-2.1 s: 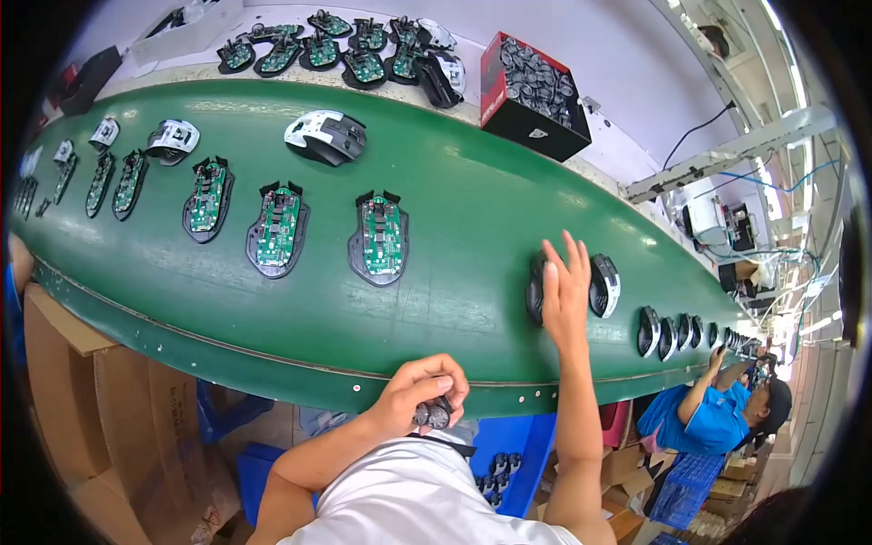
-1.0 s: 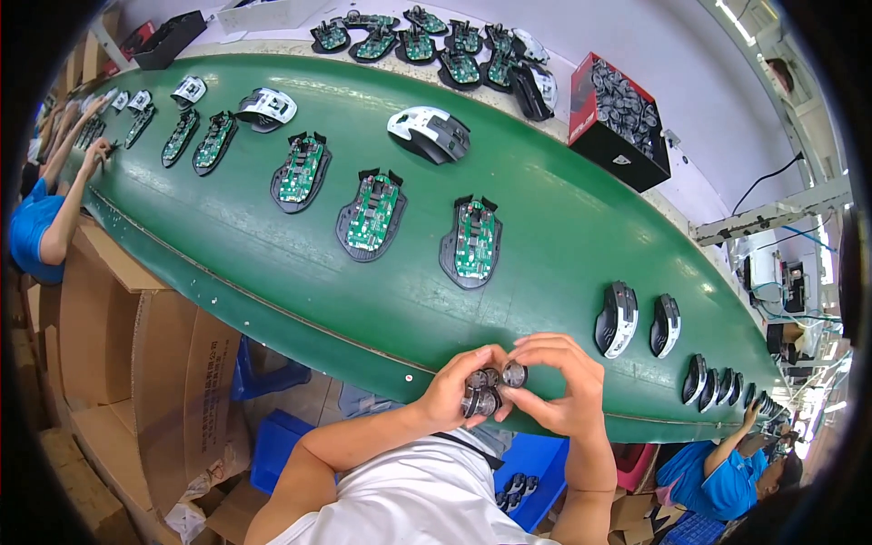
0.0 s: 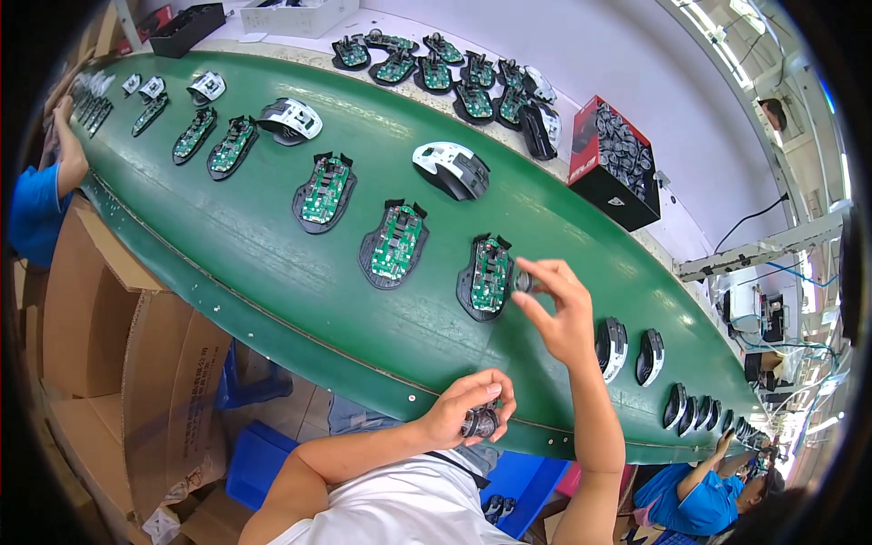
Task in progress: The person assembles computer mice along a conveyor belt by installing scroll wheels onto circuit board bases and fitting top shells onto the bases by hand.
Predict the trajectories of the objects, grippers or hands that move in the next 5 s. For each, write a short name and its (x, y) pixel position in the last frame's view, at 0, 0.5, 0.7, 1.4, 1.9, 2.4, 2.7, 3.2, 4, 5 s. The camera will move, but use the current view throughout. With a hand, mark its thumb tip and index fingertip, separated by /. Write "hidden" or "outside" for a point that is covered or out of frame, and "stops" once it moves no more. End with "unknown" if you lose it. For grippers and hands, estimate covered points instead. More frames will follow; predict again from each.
bunch of black scroll wheels: (480, 422) (475, 422) (473, 422) (467, 425) (462, 431) (458, 439) (454, 439) (459, 432) (443, 264) (464, 420)
black scroll wheel: (523, 282) (497, 249) (496, 249) (500, 257) (500, 257) (500, 257) (500, 257) (500, 257) (500, 257) hidden
white and black mouse top shell: (451, 169) (451, 169) (451, 169) (451, 169) (477, 167) (503, 261) (505, 272) (582, 339) (560, 338) (525, 292)
left hand: (495, 383)/(507, 397) (490, 383)/(504, 396) (491, 383)/(504, 397) (487, 387)/(499, 403) (484, 399)/(491, 410) (487, 415)/(490, 427) (484, 416)/(487, 428) (480, 410)/(489, 420) (458, 229)/(470, 245) (510, 424)/(498, 436)
right hand: (517, 300)/(520, 264) (498, 261)/(508, 242) (500, 264)/(508, 245) (565, 280)/(571, 254) (459, 178)/(460, 147) (484, 270)/(511, 235) (494, 289)/(523, 242) (566, 350)/(603, 319) (575, 362)/(561, 320) (524, 308)/(550, 264)

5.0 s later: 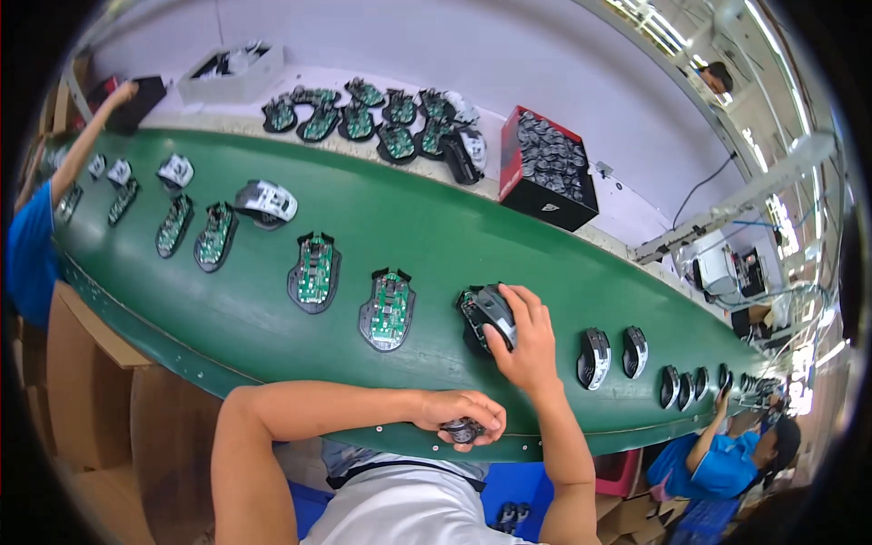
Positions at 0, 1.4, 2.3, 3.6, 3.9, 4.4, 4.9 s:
bunch of black scroll wheels: (461, 431) (469, 458) (435, 435) (432, 334) (430, 344) (415, 307) (424, 303)
black scroll wheel: hidden hidden hidden hidden (443, 345) (479, 275) (458, 308)
white and black mouse top shell: (489, 316) (481, 319) (491, 312) (544, 333) stops
left hand: (499, 426)/(491, 438) (501, 455)/(501, 462) (464, 426)/(463, 436) (440, 299)/(440, 317) (452, 302)/(455, 336) (439, 282)/(443, 293) (443, 312)/(438, 295)
right hand: (491, 329)/(506, 288) (478, 294)/(473, 274) (475, 322)/(479, 293) (428, 353)/(432, 328) (436, 354)/(443, 333) (477, 285)/(482, 259) (445, 313)/(453, 295)

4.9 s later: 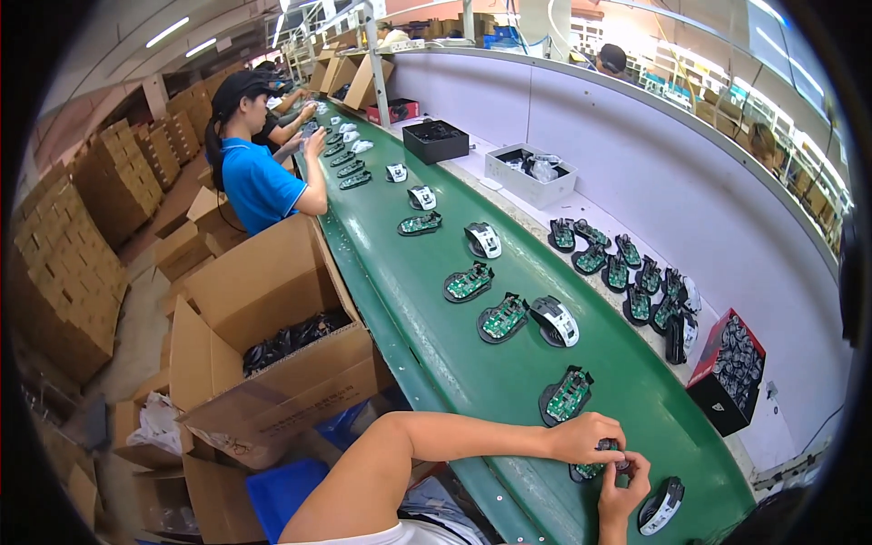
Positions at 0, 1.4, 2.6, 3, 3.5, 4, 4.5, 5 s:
bunch of black scroll wheels: (606, 447) (599, 451) (602, 446) (593, 437) (596, 436) (593, 430) (593, 433) (592, 437)
left hand: (616, 460)/(619, 446) (623, 457)/(605, 470) (618, 459)/(613, 461) (612, 452)/(611, 453) (613, 450)/(605, 452) (611, 443)/(605, 443) (612, 447)/(604, 446) (609, 451)/(603, 447)
right hand: (611, 463)/(626, 453) (626, 456)/(627, 452) (615, 474)/(628, 457) (623, 468)/(631, 459) (613, 469)/(629, 447) (627, 467)/(639, 451) (632, 471)/(643, 461) (632, 472)/(642, 456)

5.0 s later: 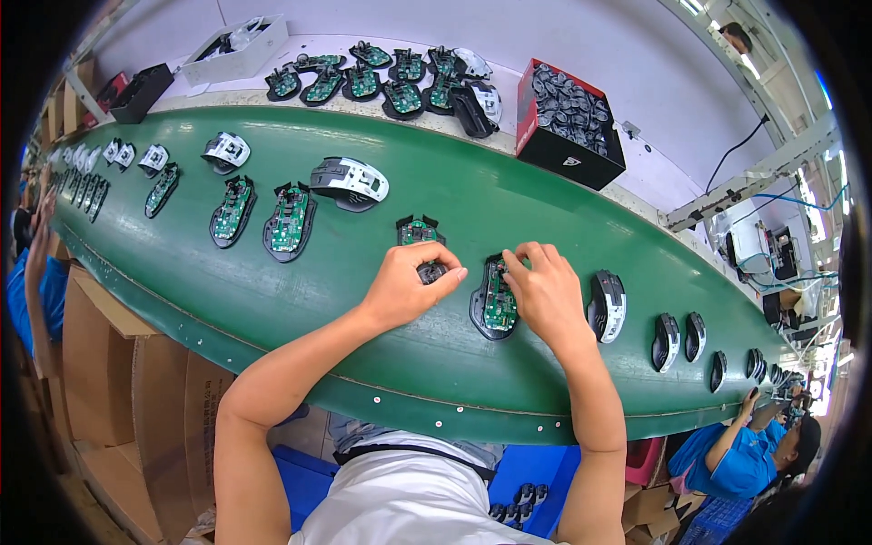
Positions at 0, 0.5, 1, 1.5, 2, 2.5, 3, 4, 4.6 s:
bunch of black scroll wheels: (431, 271) (418, 266) (415, 277) (431, 295) hidden hidden hidden hidden hidden
black scroll wheel: hidden hidden hidden hidden (505, 274) (496, 265) (504, 251) (485, 256) (496, 266)
left hand: (460, 276)/(452, 273) (449, 267)/(442, 267) (440, 259)/(439, 266) (437, 254)/(442, 259) (417, 236)/(416, 241) (454, 262)/(451, 261) (462, 291)/(459, 289) (457, 294)/(453, 292) (457, 297)/(452, 294)
right hand: (510, 278)/(509, 256) (515, 278)/(511, 239) (482, 286)/(482, 251) (440, 308)/(446, 278) (498, 283)/(500, 255) (497, 278)/(495, 251) (505, 263)/(499, 240) (489, 269)/(490, 245) (489, 274)/(491, 226)

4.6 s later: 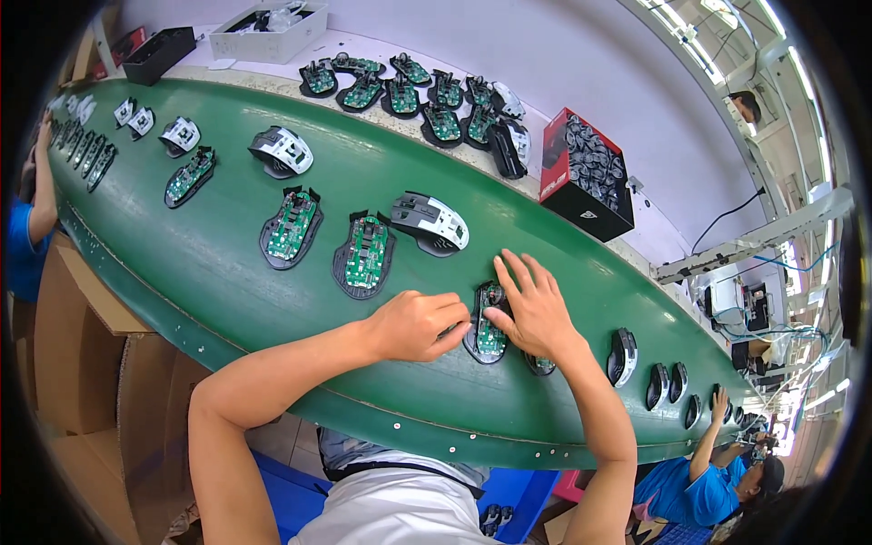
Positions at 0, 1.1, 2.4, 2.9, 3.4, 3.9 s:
white and black mouse top shell: (431, 222) (435, 223) (551, 341) (550, 343) stops
left hand: (464, 328)/(459, 325) (465, 339)/(459, 333) (448, 348)/(433, 344) (447, 347)/(433, 341) (446, 343)/(438, 336) (426, 347)/(445, 327)
right hand: (492, 308)/(502, 260) (442, 246)/(437, 197) (555, 340)/(559, 309) (559, 312)/(555, 293) (438, 179)/(439, 167) (279, 168)/(280, 137)

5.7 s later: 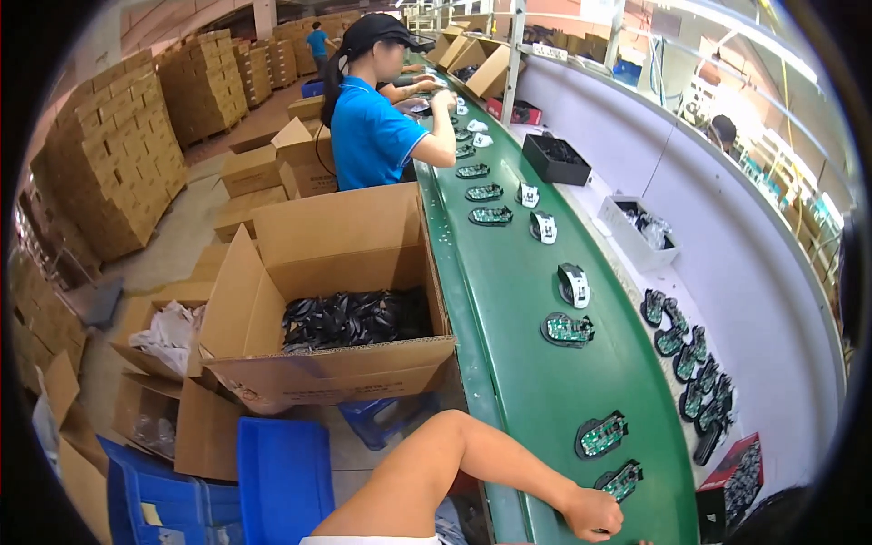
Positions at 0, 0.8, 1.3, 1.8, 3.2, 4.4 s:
left hand: (594, 541)/(591, 530) (613, 533)/(611, 522) (615, 531)/(617, 521) (613, 540)/(610, 531) outside outside
right hand: outside/(645, 543) (633, 538)/(645, 537) outside outside outside outside

